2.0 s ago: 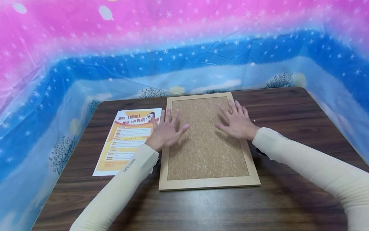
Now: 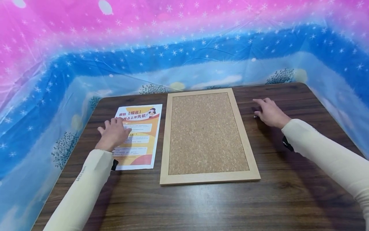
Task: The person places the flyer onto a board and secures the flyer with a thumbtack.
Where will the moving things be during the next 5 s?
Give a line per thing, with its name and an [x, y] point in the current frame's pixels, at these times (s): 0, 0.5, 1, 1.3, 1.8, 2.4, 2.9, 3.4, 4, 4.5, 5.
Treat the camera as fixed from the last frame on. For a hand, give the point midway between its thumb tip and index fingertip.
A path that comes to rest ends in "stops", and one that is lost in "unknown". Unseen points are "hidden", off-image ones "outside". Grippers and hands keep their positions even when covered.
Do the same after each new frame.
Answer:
orange and white printed flyer: [131, 135] [131, 135] [131, 135] [131, 135] [130, 134] [131, 131] [131, 120] [154, 121] [181, 129] [195, 128] [205, 128]
small white thumbtack: [255, 117] [255, 117] [254, 116] [254, 116] [253, 116] [250, 110] [238, 100] [233, 98] [228, 98] [211, 95] [204, 97]
left hand: [126, 124] [112, 133] [108, 146] [109, 146] [110, 146] [106, 135] [103, 123] [124, 122] [150, 124] [168, 133] [179, 138]
right hand: [247, 107] [249, 113] [248, 114] [247, 115] [247, 116] [245, 110] [233, 101] [228, 98] [223, 98] [207, 96] [200, 97]

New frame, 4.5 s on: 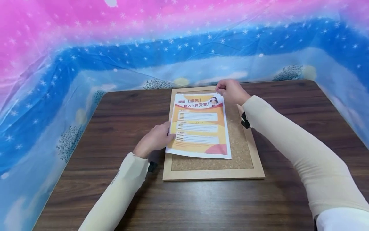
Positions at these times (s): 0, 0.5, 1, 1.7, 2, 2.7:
orange and white printed flyer: [199, 124] [210, 125] stops
small white thumbtack: [216, 91] [209, 94] stops
left hand: [172, 129] [182, 135] [182, 138] stops
right hand: [212, 92] [205, 94] stops

